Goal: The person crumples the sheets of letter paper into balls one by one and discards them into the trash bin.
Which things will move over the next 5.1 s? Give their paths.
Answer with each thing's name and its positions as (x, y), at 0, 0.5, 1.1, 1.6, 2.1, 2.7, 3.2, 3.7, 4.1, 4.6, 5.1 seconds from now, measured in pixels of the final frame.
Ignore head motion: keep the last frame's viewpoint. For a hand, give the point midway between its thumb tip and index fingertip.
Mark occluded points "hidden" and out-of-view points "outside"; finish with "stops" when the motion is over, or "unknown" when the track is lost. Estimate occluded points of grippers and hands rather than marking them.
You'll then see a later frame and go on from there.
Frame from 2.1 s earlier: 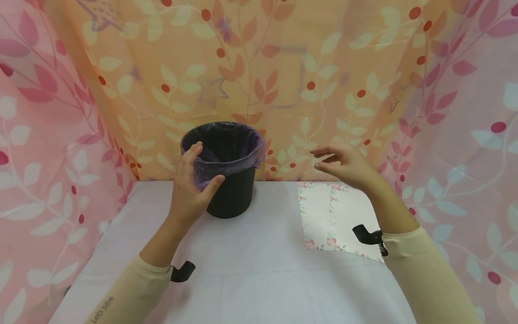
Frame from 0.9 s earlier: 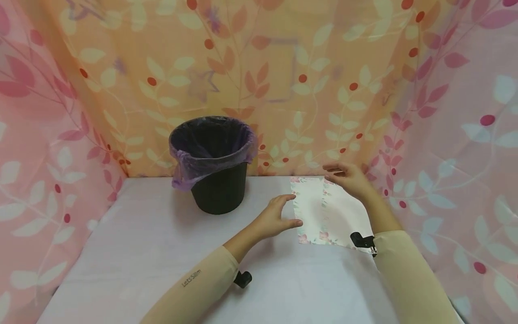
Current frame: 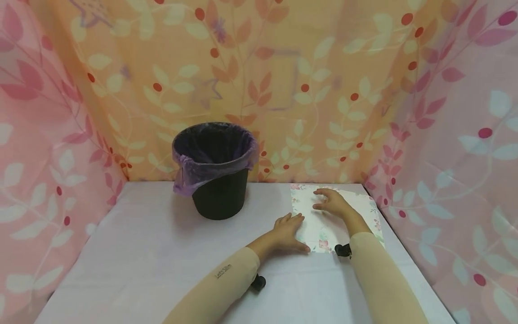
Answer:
floral-bordered letter paper: (318, 219) (315, 223) (302, 229) (288, 234) (274, 244) (270, 243) (269, 239) (262, 230) (258, 225) (259, 225) (257, 234)
left hand: (307, 233) (302, 235) (283, 242) (261, 252) (246, 260) (244, 255) (246, 236) (239, 215) (237, 223) (235, 221) (244, 231)
right hand: (314, 199) (310, 207) (298, 214) (297, 219) (288, 233) (286, 236) (283, 236) (283, 232) (283, 230) (284, 230) (268, 235)

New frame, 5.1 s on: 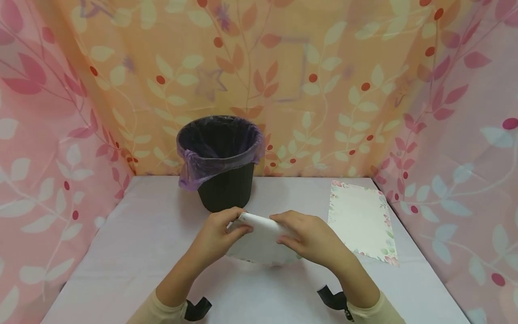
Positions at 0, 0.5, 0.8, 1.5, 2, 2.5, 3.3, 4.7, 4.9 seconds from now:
floral-bordered letter paper: (262, 237) (280, 232) (275, 224) (259, 221) (259, 225) (265, 224) (267, 235) (272, 227) (271, 225)
left hand: (249, 228) (243, 225) (252, 228) (258, 226) (256, 236) (256, 223) (258, 234) (265, 229) (265, 229)
right hand: (274, 232) (295, 212) (294, 209) (268, 232) (265, 229) (274, 224) (268, 227) (274, 228) (273, 230)

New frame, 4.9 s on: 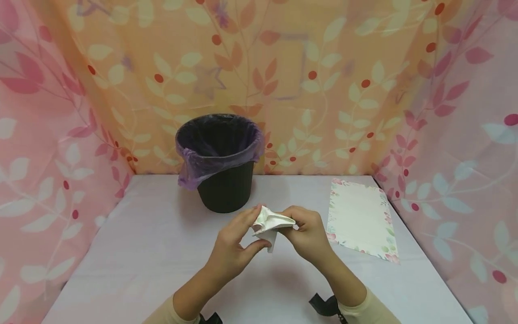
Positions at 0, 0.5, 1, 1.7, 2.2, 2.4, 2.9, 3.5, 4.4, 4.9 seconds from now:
floral-bordered letter paper: (270, 224) (252, 218) (248, 225) (253, 227) (255, 232) (259, 223) (260, 223) (255, 226) (255, 227) (250, 218)
left hand: (265, 227) (245, 220) (244, 227) (256, 225) (257, 233) (259, 223) (255, 222) (257, 230) (258, 230) (249, 220)
right hand: (273, 228) (261, 223) (254, 234) (264, 233) (262, 243) (268, 232) (272, 226) (266, 222) (263, 232) (256, 227)

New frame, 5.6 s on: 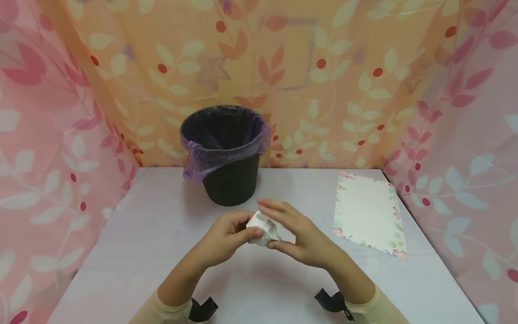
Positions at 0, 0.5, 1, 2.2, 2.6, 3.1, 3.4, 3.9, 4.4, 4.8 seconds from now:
floral-bordered letter paper: (264, 229) (269, 227) (270, 223) (256, 212) (265, 219) (269, 218) (270, 226) (264, 218) (268, 222) (267, 230)
left hand: (263, 230) (269, 232) (268, 229) (257, 216) (263, 223) (264, 220) (264, 230) (261, 223) (265, 222) (269, 233)
right hand: (261, 229) (269, 228) (272, 227) (262, 221) (265, 221) (270, 223) (271, 225) (264, 221) (270, 226) (271, 232)

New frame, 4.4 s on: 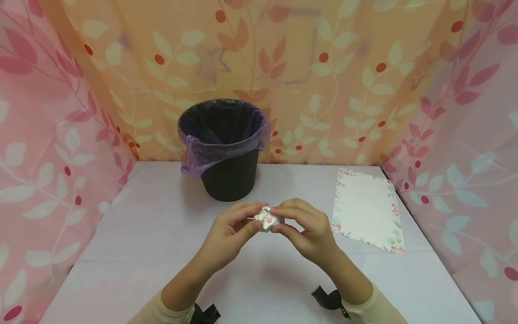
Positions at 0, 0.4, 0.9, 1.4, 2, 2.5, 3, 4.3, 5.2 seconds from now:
floral-bordered letter paper: (268, 220) (266, 229) (262, 219) (265, 221) (271, 212) (272, 209) (271, 209) (273, 208) (280, 188)
left hand: (265, 219) (269, 232) (259, 219) (265, 223) (241, 201) (221, 187) (197, 158) (190, 132) (190, 132)
right hand: (270, 224) (270, 230) (260, 223) (266, 226) (272, 216) (274, 214) (272, 213) (273, 212) (281, 191)

